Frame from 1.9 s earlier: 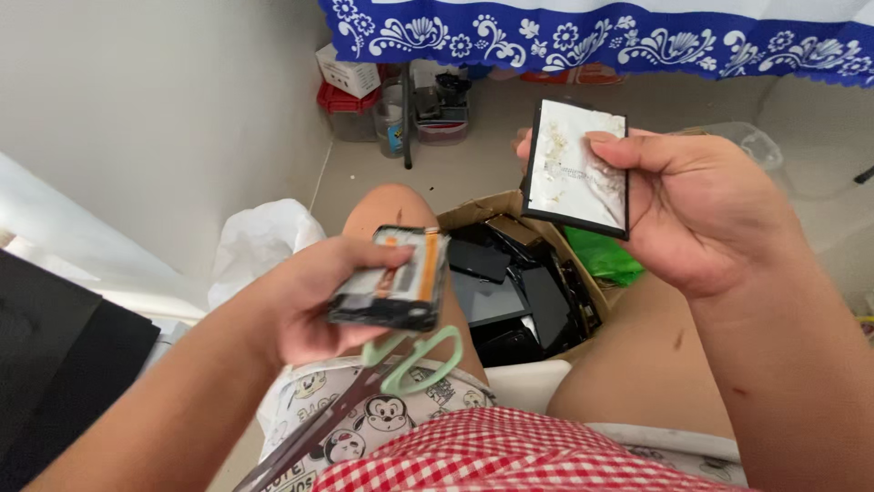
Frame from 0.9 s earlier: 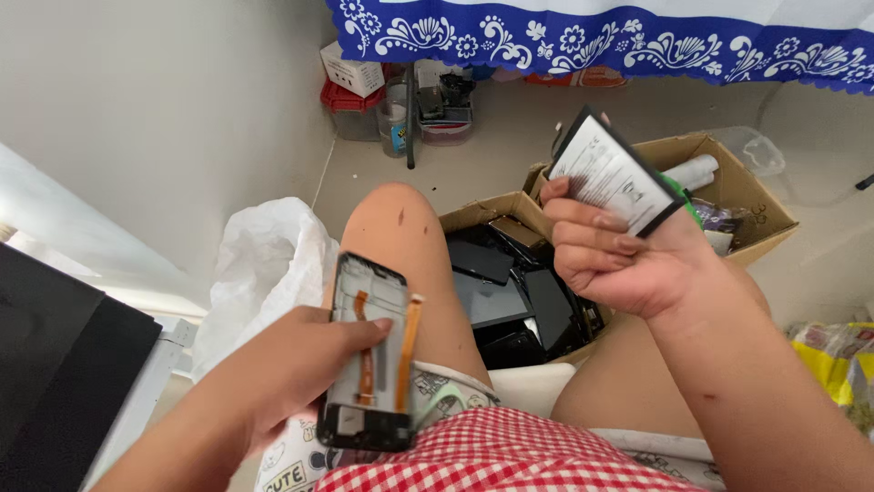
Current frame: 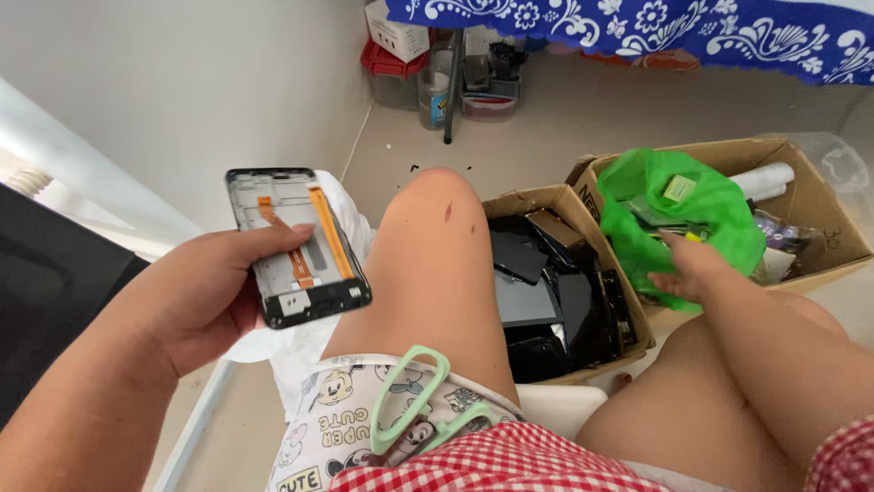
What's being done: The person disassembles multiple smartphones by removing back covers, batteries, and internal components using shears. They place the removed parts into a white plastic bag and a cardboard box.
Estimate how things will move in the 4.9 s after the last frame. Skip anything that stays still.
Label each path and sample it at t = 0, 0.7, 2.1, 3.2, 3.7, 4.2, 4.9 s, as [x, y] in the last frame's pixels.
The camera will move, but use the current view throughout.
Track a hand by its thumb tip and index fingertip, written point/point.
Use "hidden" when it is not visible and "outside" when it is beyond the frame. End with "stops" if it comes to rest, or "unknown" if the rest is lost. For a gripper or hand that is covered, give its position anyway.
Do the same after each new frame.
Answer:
phone frame with orange ribbon cables: [296, 246] [251, 214] hidden hidden hidden hidden hidden
black battery with white and yellow label: hidden hidden hidden [569, 252] [659, 170] [662, 237] hidden
stack of stripped phone frames: [516, 256] [516, 256] [516, 256] [516, 256] [516, 256] [516, 256] [509, 228]
left hand: [299, 227]/[317, 244] [248, 228]/[245, 232] [378, 137]/[381, 141] [537, 220]/[549, 220] [532, 220]/[530, 235] [534, 229]/[538, 246] [516, 258]/[519, 261]
right hand: [667, 234]/[667, 243] [629, 271]/[644, 275] [609, 317]/[612, 323] [605, 243]/[588, 225] [686, 192]/[667, 194] [688, 231]/[689, 224] [502, 273]/[542, 227]

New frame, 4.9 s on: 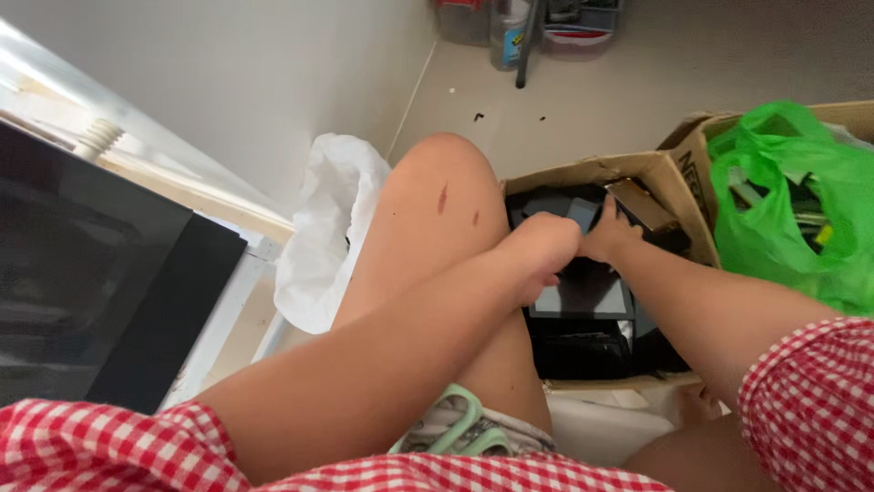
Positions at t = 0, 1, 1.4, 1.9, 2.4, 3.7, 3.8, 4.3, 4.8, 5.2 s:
stack of stripped phone frames: [563, 215] [592, 190] [386, 93] [292, 217] hidden hidden hidden hidden hidden hidden
blue smartphone with exposed battery: hidden hidden [645, 271] [641, 260] [636, 221] [658, 241] [657, 232] [643, 234] [664, 248] [654, 266]
left hand: [573, 242]/[576, 243] [581, 175]/[584, 176] [397, 83]/[416, 75] [305, 215]/[300, 221] [293, 261]/[296, 234] [615, 251]/[620, 228] [613, 248]/[619, 227] [598, 240]/[606, 213] [615, 245]/[635, 226] [625, 282]/[632, 258]
right hand: [559, 247]/[612, 196] [608, 258]/[610, 219] [616, 287]/[660, 291] [619, 287]/[658, 280] [656, 216]/[660, 213] [686, 206]/[723, 189] [641, 227]/[687, 209] [667, 250]/[658, 262] [676, 224]/[696, 195] [682, 222]/[685, 222]

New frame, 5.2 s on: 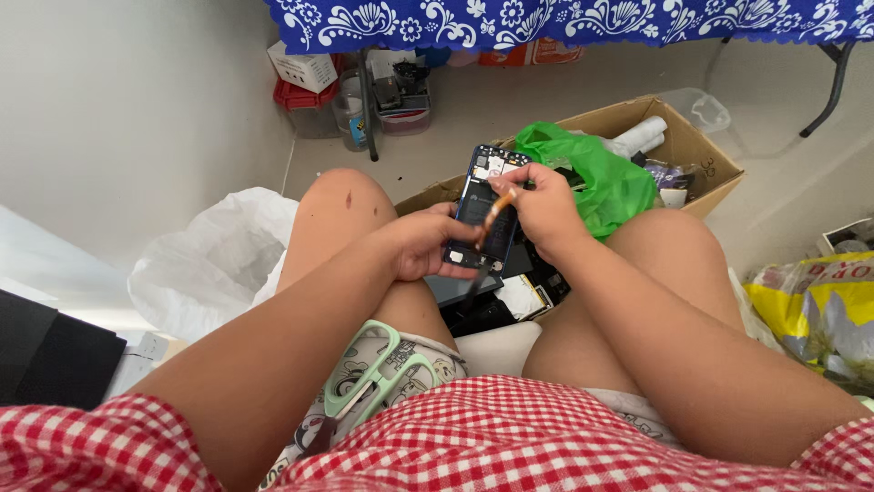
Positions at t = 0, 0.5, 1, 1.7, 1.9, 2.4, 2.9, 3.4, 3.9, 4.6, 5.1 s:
green-handled scissors: [362, 387] [362, 387] [351, 404] [425, 359] [445, 347] [491, 319] [502, 290] [506, 286] [504, 282] [493, 297] [518, 280]
blue smartphone with exposed battery: [486, 208] [471, 188] [427, 158] [414, 152] [423, 154] [426, 155] [434, 150] [444, 156] [448, 151] [440, 157] [454, 156]
left hand: [478, 232]/[480, 219] [468, 237]/[473, 214] [437, 202]/[431, 175] [437, 205]/[424, 169] [438, 207]/[430, 170] [444, 219]/[434, 169] [451, 219]/[438, 165] [456, 230]/[446, 171] [456, 231]/[446, 172] [461, 227]/[443, 175] [464, 230]/[451, 177]
right hand: [497, 181]/[500, 183] [505, 168]/[517, 149] [371, 428]/[336, 379] [461, 419]/[454, 403] [458, 428]/[452, 421] [468, 313]/[451, 310] [477, 239]/[459, 247] [473, 234]/[463, 251] [469, 230]/[464, 251] [470, 236]/[465, 248] [476, 229]/[474, 248]

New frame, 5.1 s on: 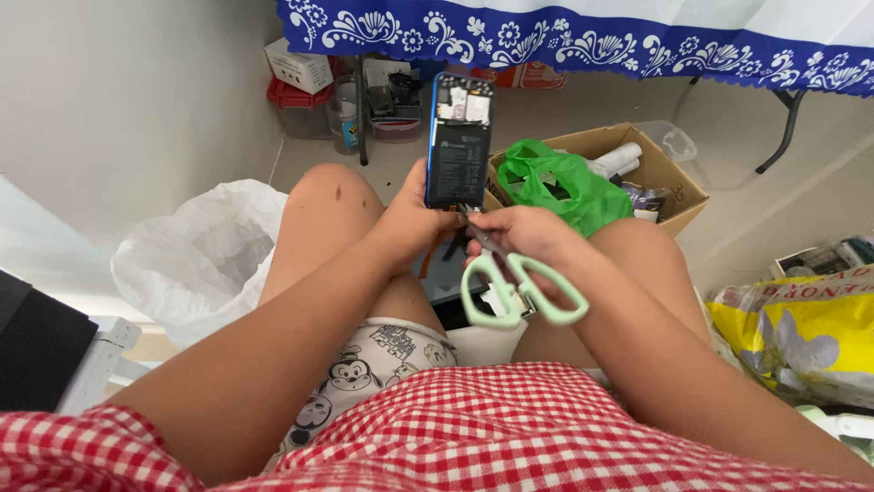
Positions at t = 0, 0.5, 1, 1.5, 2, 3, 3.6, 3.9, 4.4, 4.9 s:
green-handled scissors: [508, 271] [497, 282] [489, 288] [529, 266] [519, 273] [526, 278] [506, 291] [511, 275] [517, 273] [508, 267]
blue smartphone with exposed battery: [459, 145] [461, 145] [450, 149] [457, 146] [462, 151] [460, 151] [443, 164] [437, 150] [447, 146] [475, 150]
right hand: [475, 214]/[472, 232] [477, 221]/[473, 239] [472, 222]/[467, 237] [494, 214]/[493, 236] [488, 217]/[484, 237] [491, 219]/[492, 239] [485, 224]/[485, 236] [494, 214]/[490, 220] [491, 213]/[489, 222] [490, 219]/[482, 227]

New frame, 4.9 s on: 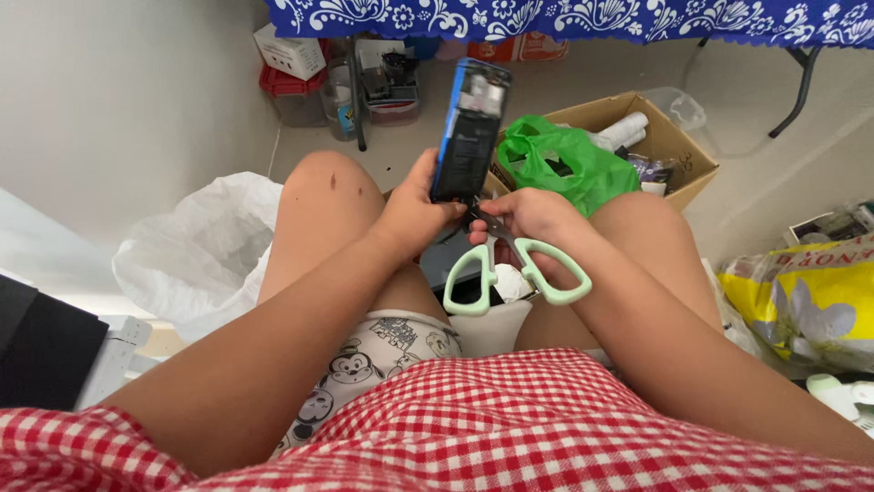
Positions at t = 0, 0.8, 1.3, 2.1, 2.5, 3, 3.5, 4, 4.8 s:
green-handled scissors: [508, 253] [497, 275] [511, 247] [512, 269] [513, 263] [520, 263] [523, 266] stops
blue smartphone with exposed battery: [470, 133] [436, 142] [457, 126] [439, 138] [444, 137] [437, 141] [441, 147] stops
left hand: [460, 207]/[455, 157] [452, 200]/[446, 164] [457, 199]/[448, 153] [450, 192]/[463, 189] [458, 197]/[453, 162] [388, 114]/[465, 146] [399, 128]/[465, 152] [398, 134]/[464, 157] [407, 130]/[465, 165]
right hand: [488, 204]/[480, 213] [477, 210]/[484, 216] [484, 196]/[480, 207] [479, 206]/[486, 210] [487, 199]/[491, 209] [483, 208]/[490, 221] [481, 212]/[491, 224] stops

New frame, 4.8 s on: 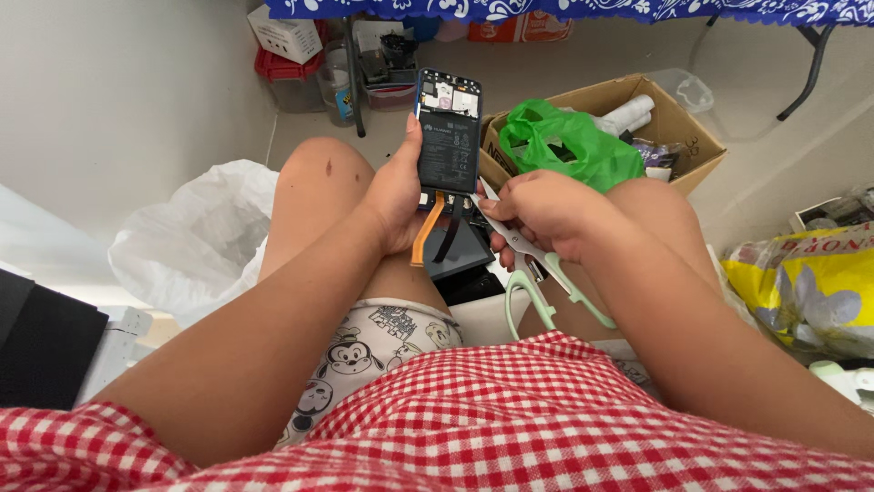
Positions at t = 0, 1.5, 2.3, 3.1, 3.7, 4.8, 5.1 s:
green-handled scissors: [530, 260] [531, 268] [563, 268] [562, 277] [570, 275] [573, 272] [587, 251]
blue smartphone with exposed battery: [448, 139] [457, 156] [467, 175] [473, 188] [473, 193] [480, 192] [443, 154]
left hand: [408, 117]/[468, 153] [422, 128]/[473, 169] [439, 135]/[487, 189] [447, 151]/[491, 201] [453, 157]/[496, 211] [455, 153]/[501, 204] [413, 137]/[460, 163]
right hand: [483, 205]/[491, 218] [485, 212]/[490, 224] [499, 230]/[511, 236] [501, 233]/[512, 240] [502, 243]/[519, 251] [509, 235]/[528, 245] [536, 193]/[542, 209]

